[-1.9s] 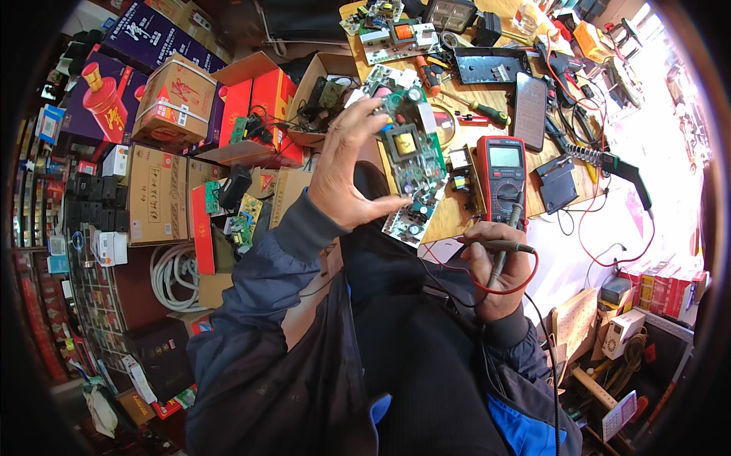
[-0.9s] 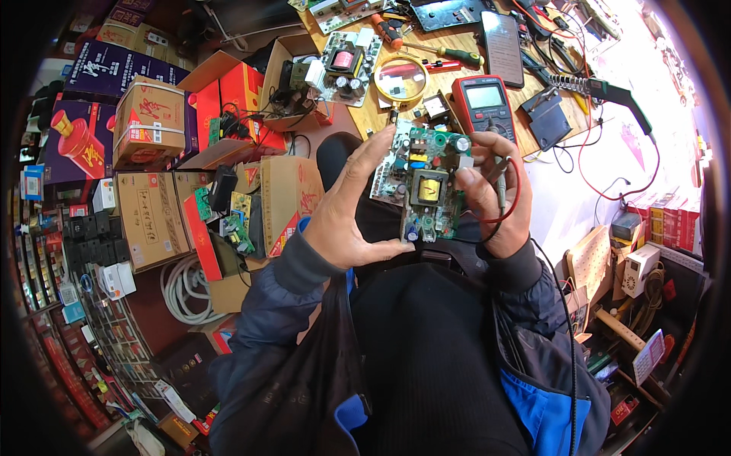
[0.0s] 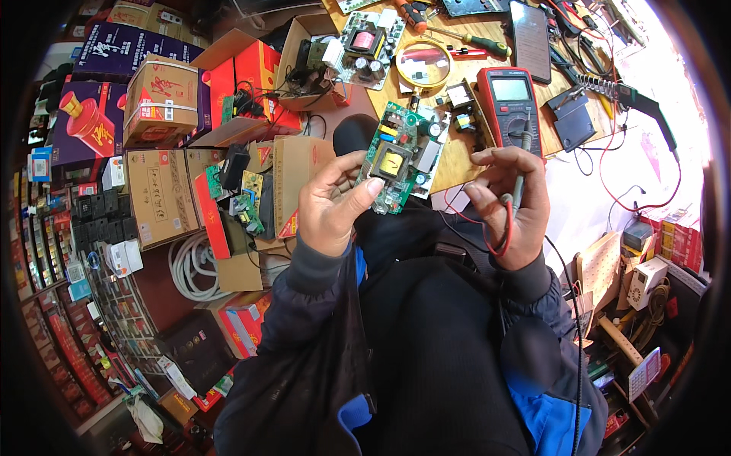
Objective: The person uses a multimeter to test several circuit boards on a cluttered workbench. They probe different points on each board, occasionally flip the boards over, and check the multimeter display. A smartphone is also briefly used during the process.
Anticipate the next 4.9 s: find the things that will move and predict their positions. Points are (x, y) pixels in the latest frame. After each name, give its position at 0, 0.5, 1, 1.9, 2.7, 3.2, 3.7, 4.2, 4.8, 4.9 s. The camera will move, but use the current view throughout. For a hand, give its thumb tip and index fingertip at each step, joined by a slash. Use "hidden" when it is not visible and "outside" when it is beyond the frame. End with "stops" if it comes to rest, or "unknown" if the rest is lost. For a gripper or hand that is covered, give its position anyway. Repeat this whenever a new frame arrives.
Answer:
green circuit board with yellow transformer: (399, 160) (391, 171) (396, 172) (407, 175) (401, 179) (397, 176) (399, 174) (391, 183) stops
gray multimeter probe with red lead: (500, 202) (477, 220) (462, 226) (450, 227) (451, 231) (455, 231) (468, 227) (458, 232) (449, 232) (448, 231)
gray multimeter probe with black lead: (521, 177) (499, 189) (489, 191) (489, 187) (489, 190) (494, 190) (503, 187) (494, 185) (484, 189) (483, 188)
left hand: (372, 184)/(371, 153) (360, 186)/(369, 163) (372, 190)/(372, 166) (386, 203)/(381, 170) (358, 168)/(381, 166) (354, 165)/(379, 161) (363, 168)/(379, 158) (356, 166)/(380, 162) (361, 168)/(377, 161) (362, 168)/(376, 160)
right hand: (464, 192)/(492, 154) (441, 203)/(467, 163) (435, 206)/(460, 166) (434, 201)/(459, 164) (436, 204)/(461, 169) (441, 203)/(466, 168) (445, 200)/(473, 164) (438, 205)/(462, 166) (438, 205)/(451, 172) (437, 204)/(450, 171)

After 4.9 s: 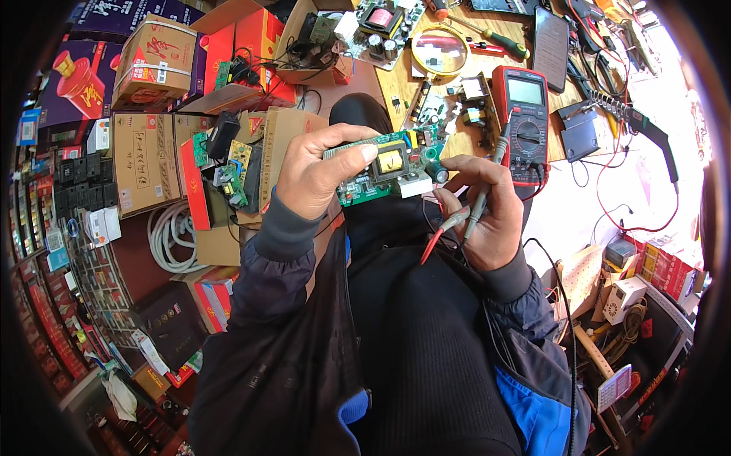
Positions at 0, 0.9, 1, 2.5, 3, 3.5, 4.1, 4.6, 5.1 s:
green circuit board with yellow transformer: (389, 165) (387, 168) (386, 167) (386, 164) (388, 165) (388, 162) (389, 168) (392, 167) (403, 151)
gray multimeter probe with red lead: (447, 225) (441, 223) (442, 223) (446, 220) (445, 223) (447, 219) (455, 218) (468, 211) (490, 200)
gray multimeter probe with black lead: (488, 186) (478, 187) (478, 187) (482, 188) (481, 188) (483, 186) (485, 188) (487, 186) (503, 175)
left hand: (366, 148)/(380, 142) (367, 142)/(377, 145) (367, 141)/(377, 145) (353, 135)/(377, 138) (351, 139)/(379, 138) (374, 154)/(384, 143) (372, 161)/(384, 148) (357, 135)/(384, 134) (345, 131)/(380, 110)
right hand: (438, 196)/(456, 164) (435, 194)/(451, 163) (435, 195)/(451, 164) (434, 195)/(456, 168) (436, 198)/(455, 170) (438, 194)/(455, 161) (438, 198)/(456, 165) (438, 191)/(458, 164) (457, 178)/(475, 154)

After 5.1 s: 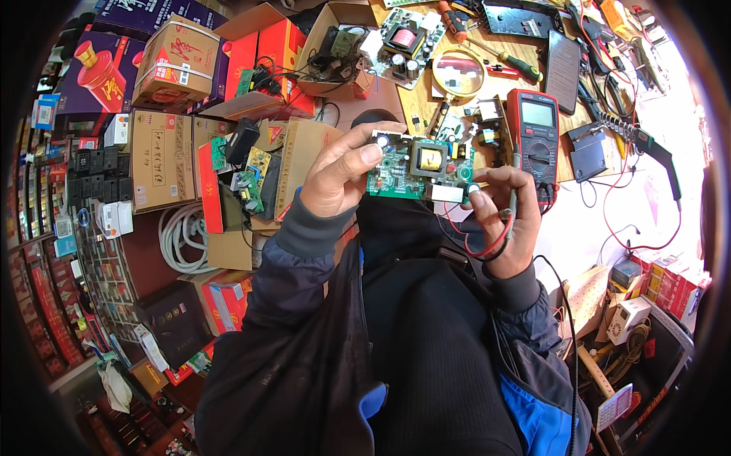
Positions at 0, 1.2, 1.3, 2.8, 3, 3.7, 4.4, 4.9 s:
green circuit board with yellow transformer: (421, 168) (421, 166) (421, 167) (424, 168) (423, 168) (409, 150) (385, 134) (383, 131)
gray multimeter probe with red lead: (501, 217) (505, 212) (505, 213) (501, 211) (501, 210) (503, 215) (486, 237) (484, 236)
gray multimeter probe with black lead: (514, 194) (513, 195) (512, 196) (514, 194) (514, 195) (514, 198) (506, 211) (503, 210)
left hand: (370, 145)/(401, 128) (371, 144)/(391, 128) (371, 144)/(391, 128) (378, 156)/(394, 128) (379, 154)/(395, 127) (369, 148)/(376, 114) (345, 133)/(354, 108) (332, 127)/(348, 112)
right hand: (471, 195)/(489, 173) (476, 190)/(490, 175) (476, 190)/(489, 176) (470, 193)/(490, 171) (470, 191)/(490, 170) (474, 194)/(489, 171) (462, 214)/(479, 196) (460, 215)/(475, 198)

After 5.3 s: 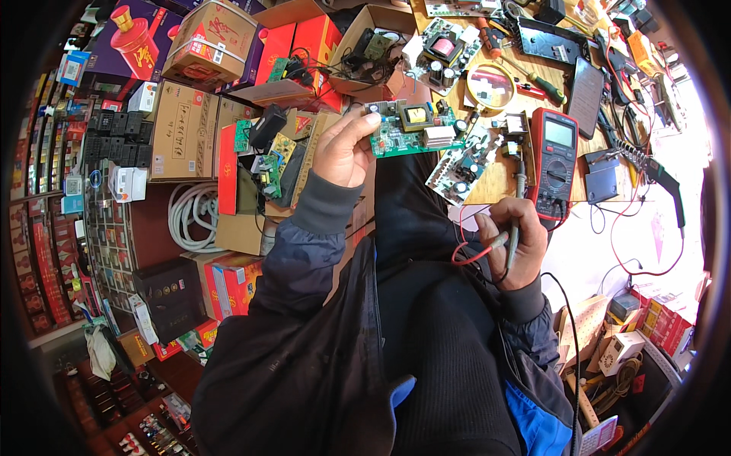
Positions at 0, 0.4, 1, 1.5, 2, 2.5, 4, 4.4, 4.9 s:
green circuit board with yellow transformer: (413, 128) (414, 127) (410, 121) (408, 69) (458, 22) (469, 35) (487, 30) stops
gray multimeter probe with red lead: (498, 242) (504, 254) (506, 262) (501, 265) (498, 259) (497, 250) (472, 199) (444, 220) (428, 236)
gray multimeter probe with black lead: (516, 220) (513, 225) (512, 234) (511, 233) (512, 228) (512, 222) (531, 220) (536, 238) (513, 257)
left hand: (369, 116)/(383, 106) (371, 119)/(385, 105) (366, 116)/(380, 99) (361, 69)/(370, 52) (428, 6)/(428, 2) (450, 16)/(445, 14) (429, 181)/(438, 180) (364, 180)/(413, 192) (448, 237)/(448, 221)
right hand: (478, 217)/(494, 213) (475, 222)/(495, 230) (476, 228)/(496, 239) (477, 228)/(498, 240) (477, 224)/(499, 234) (481, 219)/(502, 228) (501, 215)/(519, 200) (504, 240)/(510, 228) (489, 252)/(493, 241)

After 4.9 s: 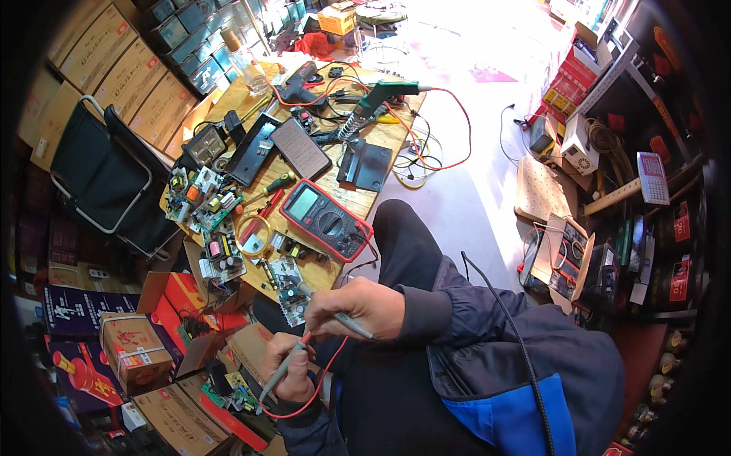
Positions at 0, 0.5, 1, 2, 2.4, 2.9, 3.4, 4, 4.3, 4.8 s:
gray multimeter probe with red lead: (284, 365) (267, 374) (285, 372) (300, 346) (294, 345) (327, 349) (297, 374) (266, 358) (265, 336) (262, 341)
gray multimeter probe with black lead: (339, 316) (346, 303) (353, 303) (302, 283) (290, 297) (323, 294) (274, 325) (254, 329) (256, 321) (250, 337)
left hand: (300, 351)/(301, 340) (267, 359)/(282, 355) (292, 356)/(300, 348) (313, 318)/(315, 299) (308, 314)/(315, 300) (344, 323)/(351, 305) (295, 345)/(301, 325) (268, 341)/(268, 323) (268, 333)/(266, 319) (264, 343)/(261, 335)
right hand: (320, 334)/(314, 327) (327, 328)/(325, 315) (336, 336)/(333, 319) (327, 316)/(269, 293) (340, 276)/(292, 240) unknown

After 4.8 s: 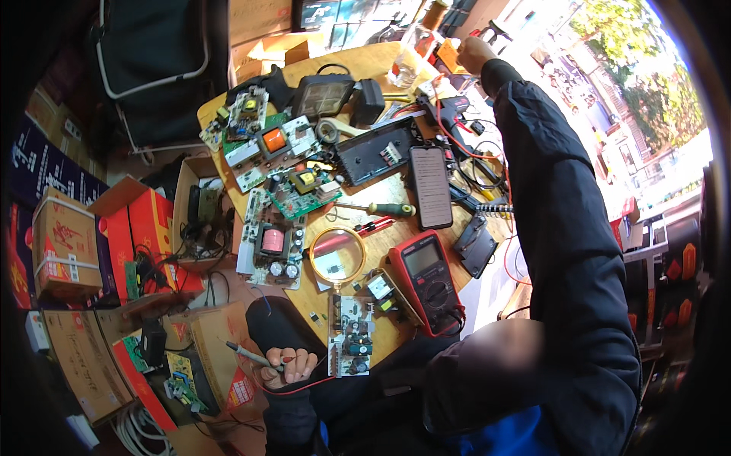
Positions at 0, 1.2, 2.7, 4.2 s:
gray multimeter probe with red lead: (271, 369) (253, 371) (273, 311) (284, 288)
gray multimeter probe with black lead: (254, 357) (249, 334) (388, 292) (328, 274)
left hand: (269, 370)/(275, 364) (268, 362)/(286, 342) (286, 284)/(287, 275) (287, 268)/(280, 268)
right hand: (457, 61)/(463, 58) (445, 179)/(405, 154) (373, 305)/(365, 282) (323, 280)/(326, 264)

